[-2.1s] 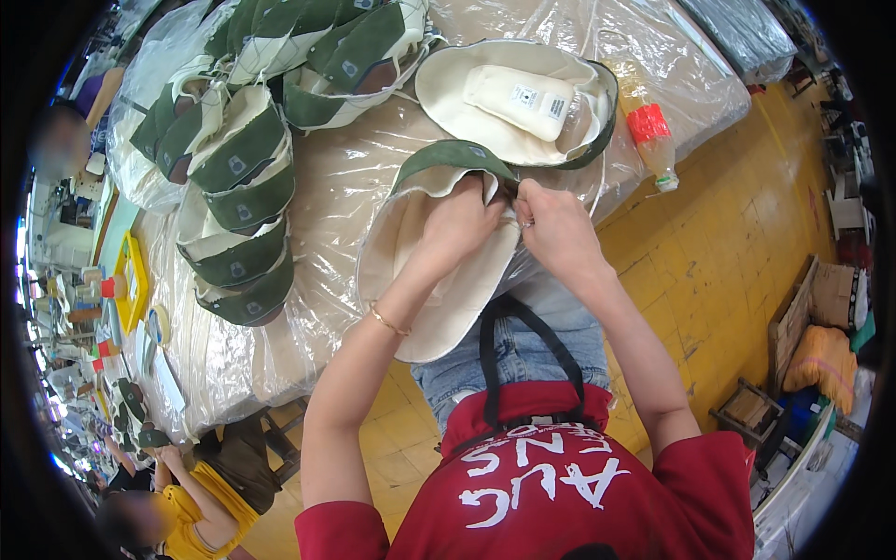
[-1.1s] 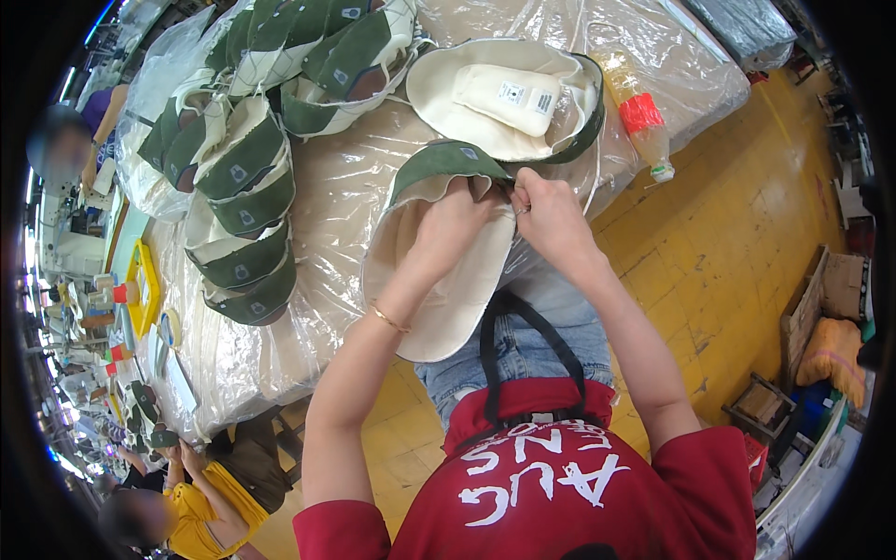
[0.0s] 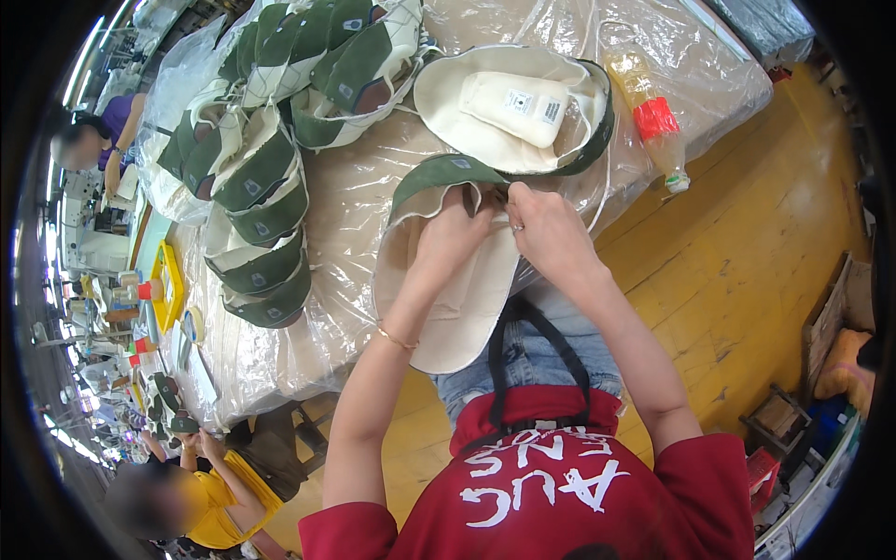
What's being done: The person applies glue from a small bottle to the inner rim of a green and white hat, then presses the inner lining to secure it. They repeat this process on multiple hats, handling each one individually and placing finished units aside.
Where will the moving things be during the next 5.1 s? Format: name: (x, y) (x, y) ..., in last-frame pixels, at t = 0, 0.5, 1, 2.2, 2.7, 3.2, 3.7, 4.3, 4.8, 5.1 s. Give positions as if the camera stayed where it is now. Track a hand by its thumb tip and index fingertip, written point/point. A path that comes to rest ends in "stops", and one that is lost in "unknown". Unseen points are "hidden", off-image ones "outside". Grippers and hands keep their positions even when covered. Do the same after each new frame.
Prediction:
green and cream fabric upper (hat-like piece): (445, 262) (447, 262) (446, 261) (445, 260) (445, 259) (446, 260) (444, 257) (445, 258) (449, 251) (458, 248)
small dark thread snips: hidden hidden hidden hidden hidden hidden hidden hidden (677, 184) (706, 76)
left hand: (497, 202)/(462, 186) (508, 197)/(472, 188) (501, 195)/(468, 180) (498, 183)/(470, 181) (490, 184)/(466, 167) (489, 180)/(462, 162) (496, 185)/(466, 168) (493, 196)/(473, 185) (491, 189)/(475, 181) (502, 196)/(487, 186)
right hand: (519, 208)/(521, 206) (521, 204)/(534, 206) (517, 201)/(531, 206) (516, 187)/(526, 189) (512, 189)/(521, 191) (512, 188)/(525, 192) (512, 195)/(522, 195) (518, 194)/(525, 193) (644, 154)/(658, 166) (696, 70)/(709, 70)

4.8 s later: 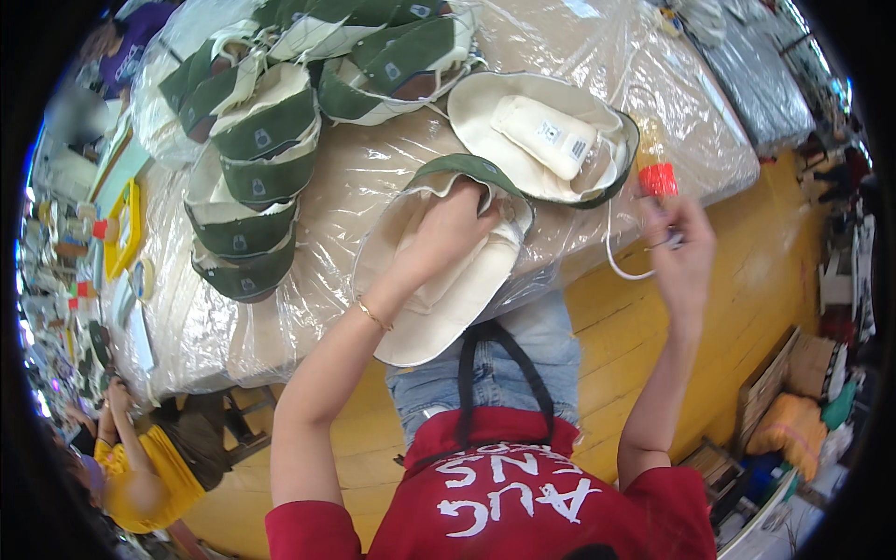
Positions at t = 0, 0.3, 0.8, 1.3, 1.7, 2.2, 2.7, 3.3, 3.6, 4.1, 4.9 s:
green and cream fabric upper (hat-like piece): (441, 259) (454, 256) (444, 259) (439, 260) (442, 260) (443, 255) (424, 262) (421, 263) (427, 262) (418, 270) (422, 268)
plastic glue bottle with red label: (655, 175) (655, 175) (655, 175) (657, 184) (678, 188) (606, 176) (603, 194) (721, 239) (693, 200) (696, 176) (687, 57)
small dark thread snips: (671, 239) (708, 152) (649, 83) (599, 84) stops
left hand: (499, 208)/(481, 197) (509, 217)/(493, 204) (508, 223)/(493, 210) (513, 233)/(486, 221) (509, 237)/(486, 223) (515, 236)/(495, 221) (485, 271)/(487, 251) (482, 282)/(485, 264) (466, 305)/(462, 287) (405, 351)/(400, 331) (276, 10)/(267, 12)
right hand: (651, 208)/(660, 221) (701, 145)/(712, 148) (650, 72)/(661, 54) (650, 177)/(657, 175) (707, 167)/(659, 182) (670, 138)/(606, 148) (666, 165)/(597, 172) (740, 218)/(696, 217) (707, 179)/(672, 153) (704, 156)/(662, 136) (706, 80)/(670, 65)

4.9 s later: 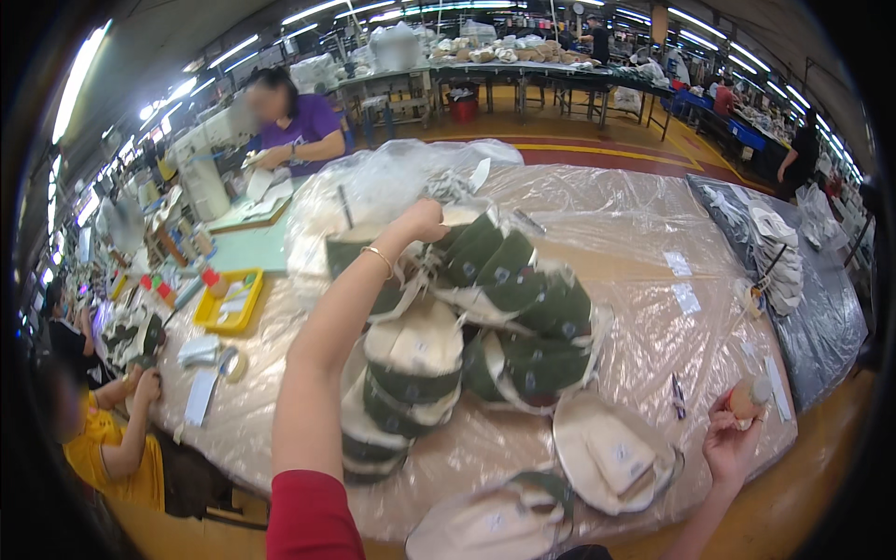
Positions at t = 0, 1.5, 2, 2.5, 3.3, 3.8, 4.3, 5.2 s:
green and cream fabric upper (hat-like piece): (493, 521) (493, 521) (493, 521) (493, 521) (490, 516) (484, 515) (482, 512) (474, 508)
plastic glue bottle with red label: (746, 399) (733, 382) (687, 484) (709, 505) (681, 504) (666, 515) (633, 532) (599, 517)
bundle of gray cloth strips: (449, 186) (689, 404) (643, 506) (670, 313) (632, 359) stops
left hand: (448, 229)/(438, 222) (686, 427)/(703, 371) (638, 524)/(652, 505) (653, 288)/(661, 288) (560, 523)/(549, 501) (547, 519)/(542, 514) (548, 511)/(538, 506) (537, 523)/(523, 521)
right hand: (760, 398)/(736, 388) (765, 379)/(730, 366) (724, 474)/(678, 472) (735, 494)/(694, 505) (704, 510)/(681, 478) (665, 539)/(674, 476) (673, 551)/(623, 492) (628, 536)/(593, 485)

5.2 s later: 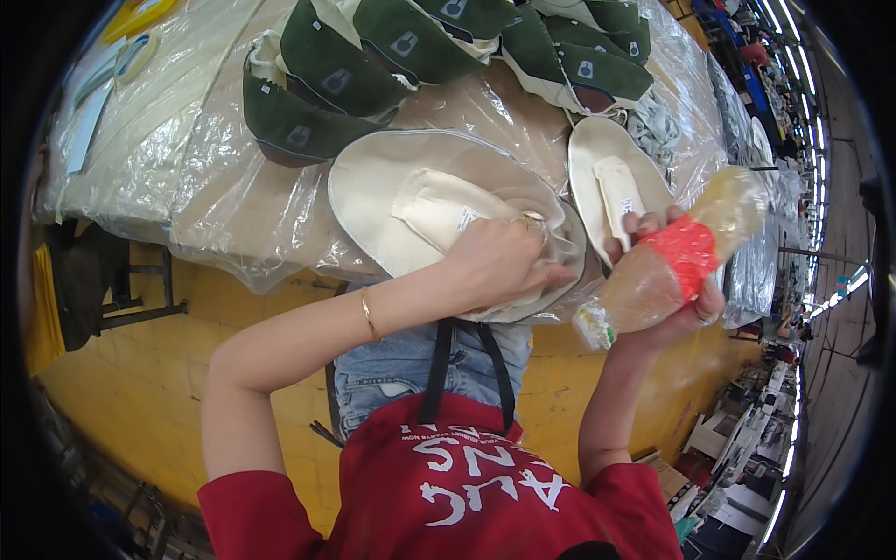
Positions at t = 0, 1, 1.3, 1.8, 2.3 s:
green and cream fabric upper (hat-like piece): (456, 224) (455, 209) (460, 204) (460, 209) (467, 204)
plastic glue bottle with red label: (678, 255) (575, 228) (545, 163) (563, 148) (576, 158)
left hand: (543, 259)/(518, 254) (542, 221)/(540, 214) (537, 222)/(544, 205) (535, 221)/(542, 212) (533, 221)/(541, 216)
right hand: (718, 288)/(672, 211) (560, 223)/(553, 171) (544, 227)/(548, 159) (553, 212)/(557, 144) (566, 225)/(563, 161)

